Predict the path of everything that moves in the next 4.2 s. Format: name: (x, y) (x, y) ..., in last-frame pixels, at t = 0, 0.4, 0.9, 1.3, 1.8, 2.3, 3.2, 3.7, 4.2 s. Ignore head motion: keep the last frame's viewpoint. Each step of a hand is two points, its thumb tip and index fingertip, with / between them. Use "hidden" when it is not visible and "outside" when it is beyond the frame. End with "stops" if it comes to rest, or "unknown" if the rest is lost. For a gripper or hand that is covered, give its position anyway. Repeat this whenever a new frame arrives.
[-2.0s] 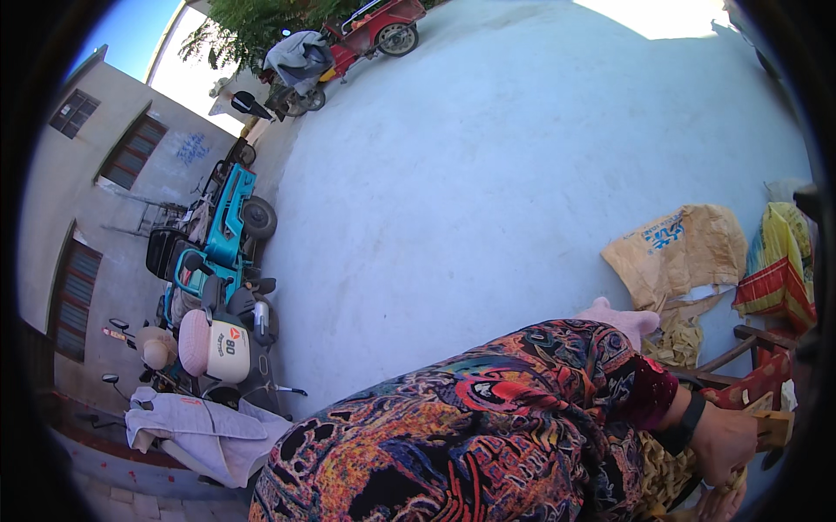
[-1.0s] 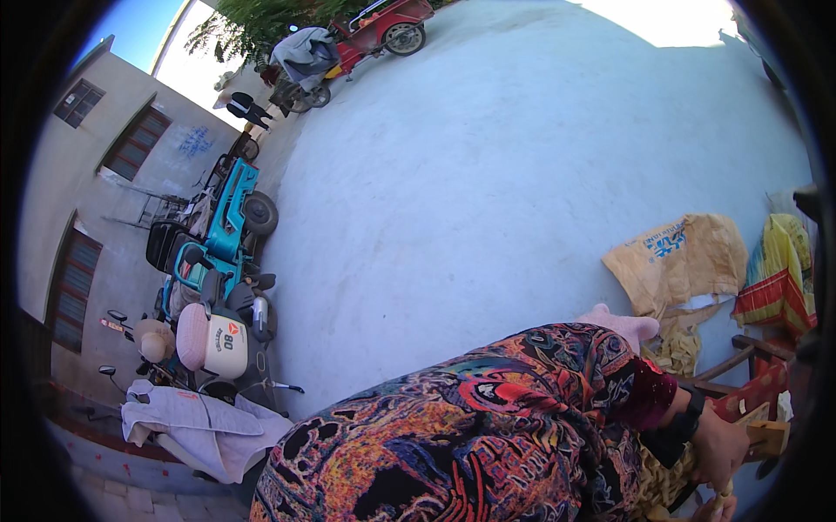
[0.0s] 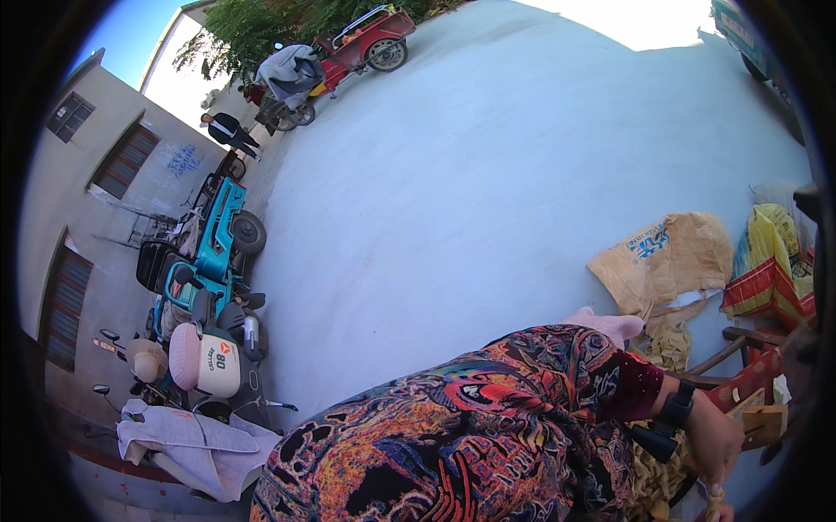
long tofu skin strip: (715, 493) (711, 489) (701, 488) (703, 496) (706, 494) (720, 423) (743, 408) (732, 430) (726, 436)
left hand: (704, 490)/(695, 483) (703, 486)/(694, 478) (693, 493)/(693, 476) (692, 494)/(689, 482) (694, 488)/(691, 476) (716, 416)/(724, 405) (742, 393)/(730, 381) (735, 387)/(722, 375) (717, 430)/(716, 417)
right hand: (709, 502)/(705, 501) (707, 502)/(702, 502) (703, 500)/(697, 501) (705, 509)/(697, 513) (704, 511)/(693, 521) (723, 442)/(713, 447) (747, 419)/(743, 418) (740, 424)/(736, 436) (730, 445)/(710, 453)

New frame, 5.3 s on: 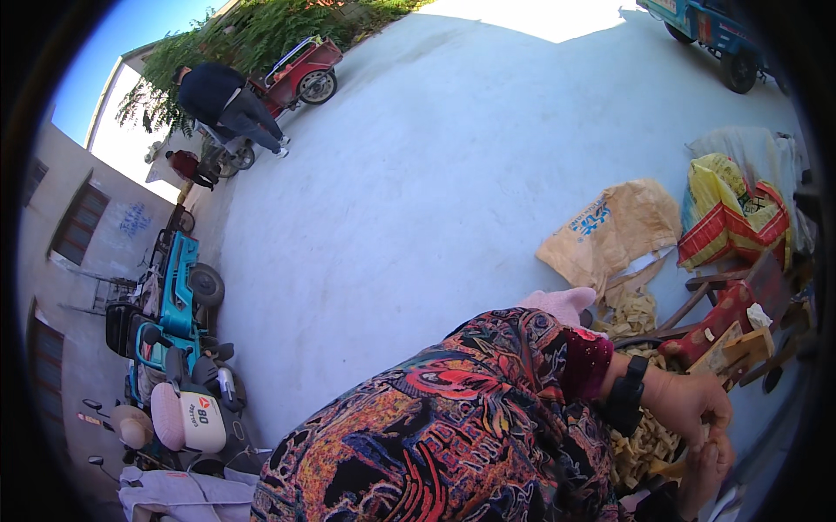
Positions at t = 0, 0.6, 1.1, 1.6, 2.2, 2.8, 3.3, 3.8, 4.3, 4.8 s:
long tofu skin strip: (712, 428) (709, 389) (721, 403) (702, 414) (704, 417) (725, 415) (704, 404) (722, 366) (713, 368) (716, 359)
left hand: (690, 453)/(705, 438) (733, 342)/(720, 380) (733, 390)/(745, 380) (704, 395)/(711, 395) (706, 395)/(701, 388) (726, 380)/(701, 387) (697, 412)/(711, 382) (715, 355)/(710, 346) (710, 344)/(704, 332) (727, 250)/(730, 292)
right hand: (722, 445)/(713, 439) (708, 396)/(696, 401) (718, 401)/(714, 390) (713, 404)/(698, 419) (714, 429)/(710, 416) (728, 430)/(720, 426) (709, 413)/(704, 413) (729, 378)/(725, 380) (724, 363)/(720, 373) (719, 377)/(702, 372)

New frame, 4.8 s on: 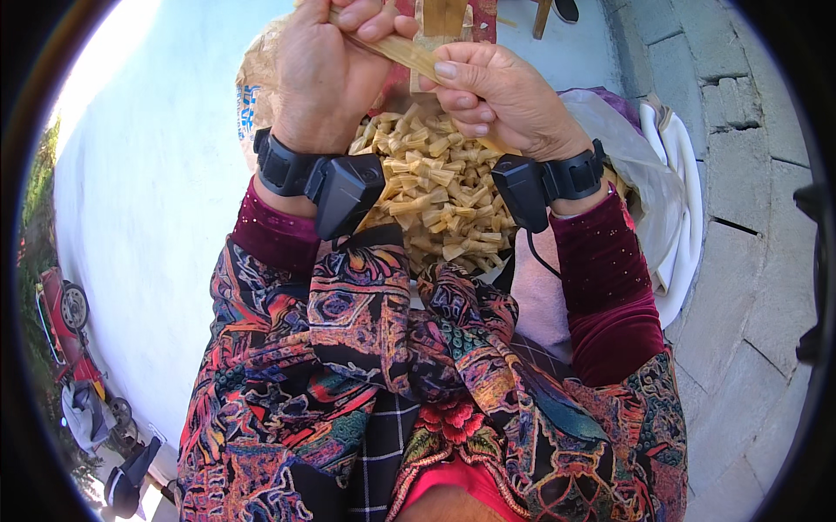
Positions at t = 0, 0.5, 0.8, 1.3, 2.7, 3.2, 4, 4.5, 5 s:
long tofu skin strip: (411, 55) (438, 37) (458, 86) (452, 78) (457, 86) (468, 58) (423, 43) (459, 47) (449, 72)
left hand: outside/(331, 4) (437, 43)/(468, 41) (430, 72)/(440, 66) (424, 62)/(420, 59) (434, 93)/(416, 92) (422, 52)/(401, 57) outside (435, 61)/(436, 50) (433, 65)/(437, 68)
right hand: (441, 61)/(419, 82) (428, 63)/(429, 58) (462, 67)/(473, 88) (464, 82)/(454, 77) (483, 76)/(486, 87) (476, 48)/(483, 51) (459, 46)/(426, 58) (451, 56)/(446, 75) (452, 78)/(453, 72)

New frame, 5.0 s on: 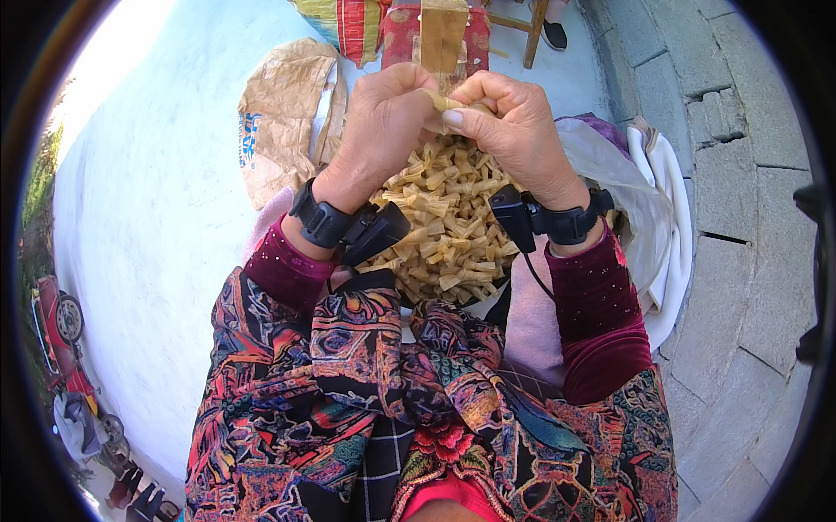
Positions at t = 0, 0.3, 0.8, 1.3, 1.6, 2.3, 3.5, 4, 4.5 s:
long tofu skin strip: (444, 107) (459, 101) (457, 95) (456, 132) (450, 83) (467, 78) (446, 130) (493, 87) (425, 113)
left hand: (430, 101)/(433, 103) (434, 100)/(422, 99) (421, 85)/(396, 131) (456, 147)/(439, 128) (426, 88)/(420, 81) (418, 84)/(410, 80) (439, 129)/(418, 149) (458, 140)/(421, 177) (415, 77)/(453, 90)
right hand: (447, 114)/(449, 108) (485, 101)/(466, 94) (485, 94)/(470, 103) (466, 125)/(467, 130) (469, 84)/(477, 90) (470, 66)/(474, 71) (417, 152)/(431, 136) (488, 97)/(471, 110) (429, 101)/(408, 124)

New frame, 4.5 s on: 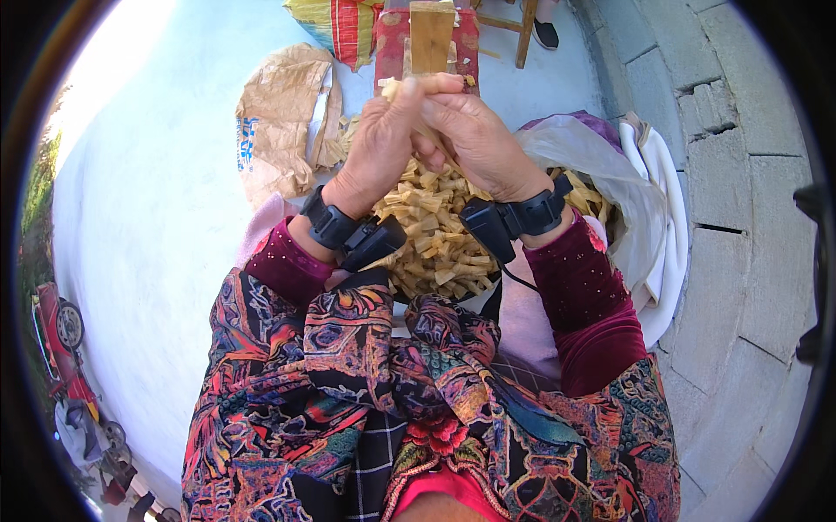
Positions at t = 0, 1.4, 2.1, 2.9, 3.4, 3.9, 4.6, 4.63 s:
long tofu skin strip: (415, 111) (425, 111) (432, 114) (453, 122) (447, 147) (435, 64) (469, 63) (472, 63)
left hand: (404, 76)/(442, 88) (399, 107)/(408, 105) (424, 119)/(404, 122) (399, 124)/(386, 159) (436, 168)/(427, 159) (415, 69)/(408, 68) (422, 117)/(433, 127) (422, 118)/(439, 130)
right hand: (419, 99)/(400, 122) (434, 109)/(440, 120) (446, 117)/(437, 123) (481, 111)/(480, 131) (463, 141)/(468, 147) (452, 63)/(454, 70) (483, 60)/(463, 68) (484, 62)/(463, 68)

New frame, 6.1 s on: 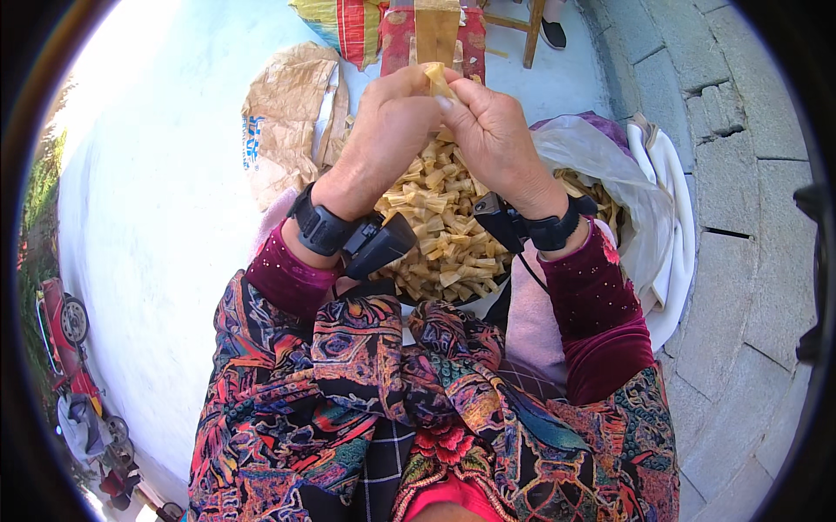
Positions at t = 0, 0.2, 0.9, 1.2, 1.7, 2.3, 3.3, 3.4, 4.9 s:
long tofu skin strip: (438, 81) (452, 104) (459, 112) (461, 112) (467, 118) (444, 67) (451, 115) (450, 114) (487, 82)
left hand: (435, 99)/(453, 91) (432, 103)/(436, 98) (430, 101)/(420, 102) (451, 126)/(433, 126) (414, 97)/(403, 128) (425, 69)/(412, 67) (413, 134)/(407, 138) (415, 133)/(408, 134) unknown
right hand: (438, 98)/(436, 96) (457, 98)/(455, 121) (484, 117)/(464, 110) (483, 107)/(462, 101) (501, 112)/(495, 114) (466, 62)/(465, 66) (462, 100)/(470, 107) (460, 104)/(469, 111) (506, 75)/(512, 115)

